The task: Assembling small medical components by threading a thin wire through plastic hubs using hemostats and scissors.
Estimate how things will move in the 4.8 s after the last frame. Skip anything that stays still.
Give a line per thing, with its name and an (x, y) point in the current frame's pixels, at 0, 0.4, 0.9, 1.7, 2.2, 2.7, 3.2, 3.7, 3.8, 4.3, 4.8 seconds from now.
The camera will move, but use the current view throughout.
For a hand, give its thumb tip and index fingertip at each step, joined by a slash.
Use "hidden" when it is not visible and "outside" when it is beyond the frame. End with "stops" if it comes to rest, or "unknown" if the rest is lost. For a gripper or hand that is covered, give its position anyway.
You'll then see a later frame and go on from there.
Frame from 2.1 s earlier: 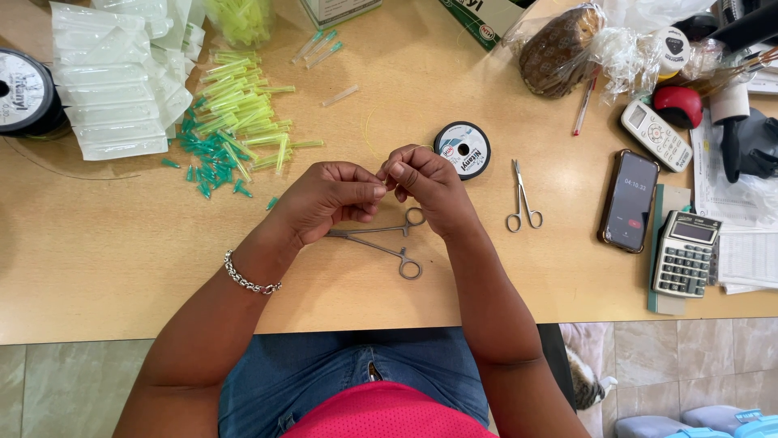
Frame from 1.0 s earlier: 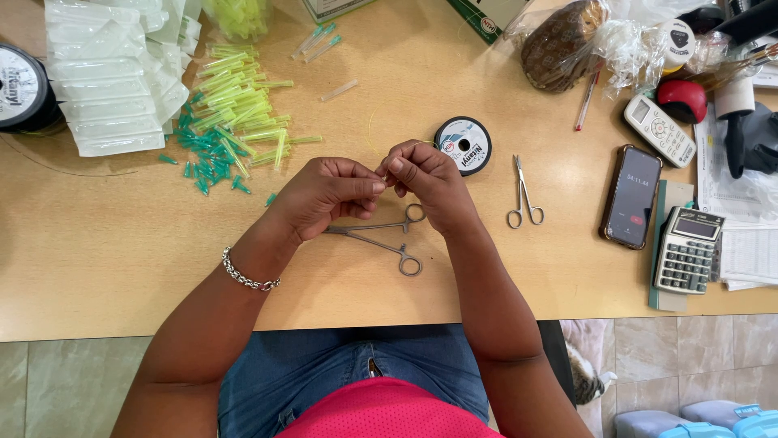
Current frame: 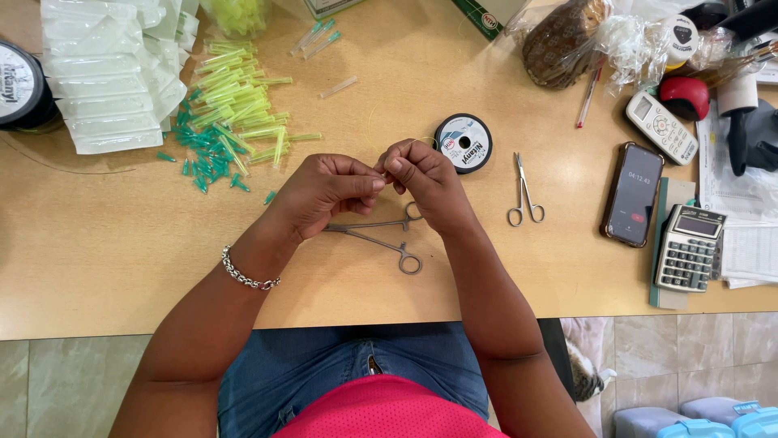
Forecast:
left hand: (381, 186)/(381, 181) (381, 187)/(381, 182) (381, 189)/(380, 183) (379, 185)/(378, 180) (381, 186)/(379, 181) (382, 185)/(380, 180) (378, 181)/(377, 177) (379, 186)/(378, 181) (380, 188)/(379, 181) (375, 171)/(373, 168) (392, 180)/(389, 179)
right hand: (390, 159)/(389, 167) (389, 159)/(387, 168) (389, 163)/(386, 167) (386, 164)/(384, 166) (387, 165)/(385, 168) (385, 165)/(383, 171) (392, 159)/(389, 160) (391, 159)/(388, 163) (389, 162)/(389, 167) (420, 182)/(419, 173) (523, 223)/(534, 210)

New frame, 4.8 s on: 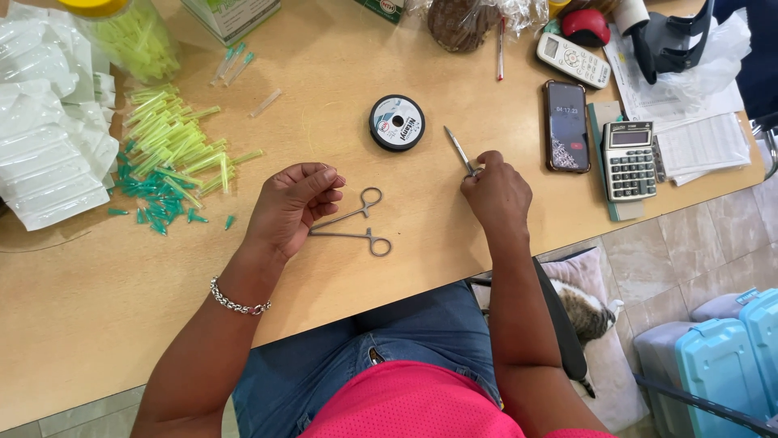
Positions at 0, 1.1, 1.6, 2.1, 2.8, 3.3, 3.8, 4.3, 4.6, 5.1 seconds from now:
small steel scissors: (466, 162) (356, 218) (474, 172) (466, 170) (457, 171) stops
thin needle with fine yellow thread: (337, 170) (338, 173) (322, 158) (308, 154) (321, 165) stops
left hand: (333, 171)/(332, 172) (334, 171)/(332, 176) (318, 160)/(318, 163) (302, 157)/(308, 154) (320, 172)/(322, 170) (324, 175)/(326, 174) stops
right hand: (475, 180)/(482, 166) (328, 255)/(355, 241) (457, 210)/(484, 158) (465, 212)/(481, 154) (316, 152)/(311, 154) (319, 157)/(321, 161) stops

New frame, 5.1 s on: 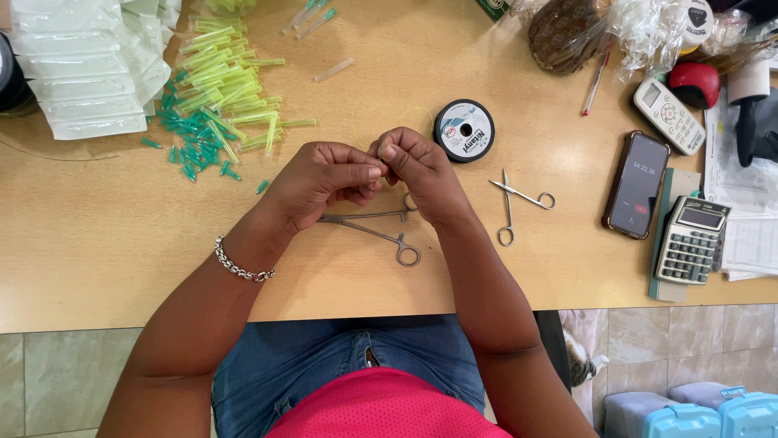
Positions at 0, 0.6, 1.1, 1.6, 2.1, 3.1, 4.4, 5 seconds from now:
long steel hemostat: (360, 223) (360, 223) (360, 223) (360, 223) (360, 223) (409, 200) (365, 150) (362, 147)
thin needle with fine yellow thread: (382, 165) (381, 166) (381, 166) (382, 166) (367, 151) (340, 115) (353, 118) (348, 116)
left hand: (378, 174)/(380, 168) (377, 174)/(379, 170) (378, 174)/(379, 170) (380, 177)/(380, 173) (365, 163)/(365, 155) (335, 122)/(335, 117) (343, 134)/(346, 119) (340, 131)/(346, 117)
right hand: (382, 145)/(380, 157) (385, 146)/(382, 155) (385, 152)/(377, 151) (386, 161)/(384, 162) (396, 232)/(403, 191) (387, 310)/(379, 250) (405, 230)/(360, 222) (387, 229)/(372, 230)

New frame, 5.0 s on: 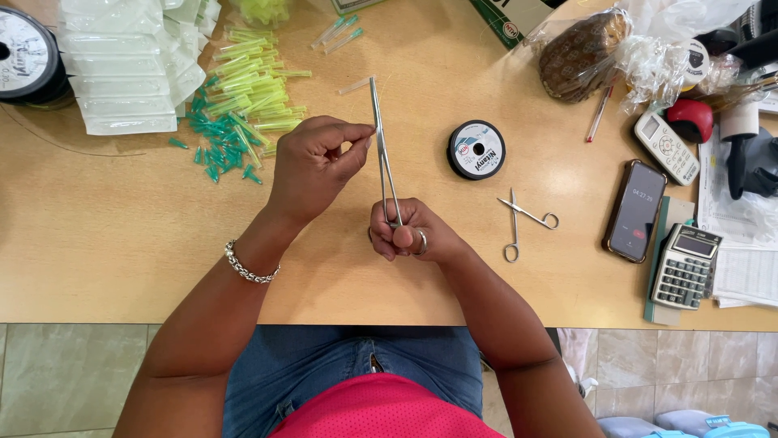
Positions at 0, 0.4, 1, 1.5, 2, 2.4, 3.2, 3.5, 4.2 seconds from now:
thin needle with fine yellow thread: (374, 129) (379, 134) (363, 124) (379, 140) (375, 135) (374, 135) (372, 133) (371, 133) (355, 120)
left hand: (365, 142)/(373, 129) (367, 141)/(373, 135) (360, 135)/(367, 128) (371, 150)/(377, 140) (364, 150)/(373, 135) (363, 150)/(373, 134) (362, 147)/(371, 129) (361, 147)/(369, 128) (353, 129)/(354, 119)
right hand: (407, 238)/(388, 238) (433, 238)/(379, 232) (431, 241)/(369, 238) (450, 230)/(375, 239) (440, 227)/(384, 237) (436, 225)/(384, 236) (435, 214)/(389, 235) (422, 216)/(391, 235) (389, 235)/(381, 237)

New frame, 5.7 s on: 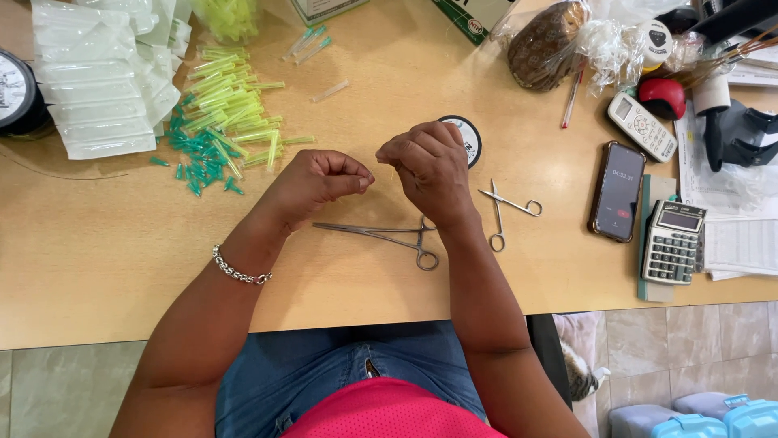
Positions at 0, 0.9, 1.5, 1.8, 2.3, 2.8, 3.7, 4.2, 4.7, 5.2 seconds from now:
thin needle with fine yellow thread: (373, 174) (369, 165) (375, 167) (354, 162) (355, 159) (360, 156) (374, 156) (361, 163) stops
left hand: (369, 186)/(372, 178) (361, 175)/(367, 162) (364, 184)/(373, 167) (346, 152)/(351, 130) (349, 154)/(356, 133) (353, 157)/(356, 134) (359, 164)/(367, 158) stops
right hand: (385, 149)/(382, 159) (378, 161)/(372, 162) (382, 158)/(376, 161) (363, 172)/(358, 176) (367, 173)/(361, 173) (368, 165)/(366, 166) (388, 150)/(386, 148) (370, 162)/(371, 142) (376, 153)/(375, 151) (370, 167)/(370, 163)

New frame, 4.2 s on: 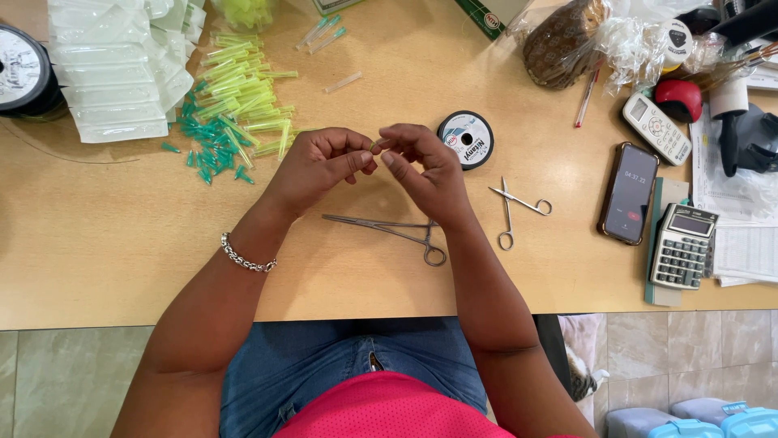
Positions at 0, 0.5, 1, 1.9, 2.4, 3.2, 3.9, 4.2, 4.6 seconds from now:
thin needle with fine yellow thread: (374, 152) (379, 148) (378, 150) (374, 149) (381, 173) (378, 191) (381, 159) stops
left hand: (371, 157)/(376, 152) (370, 155)/(374, 152) (373, 156)/(376, 150) (375, 158)/(373, 148) (381, 187)/(379, 171) (372, 203)/(371, 170) (378, 169)/(379, 155) (374, 160)/(375, 156) (369, 159)/(368, 162)
right hand: (384, 152)/(386, 131) (390, 143)/(390, 141) (383, 157)/(383, 153) (372, 151)/(378, 148) (389, 166)/(380, 124) (379, 193)/(377, 184) (386, 157)/(387, 156) stops

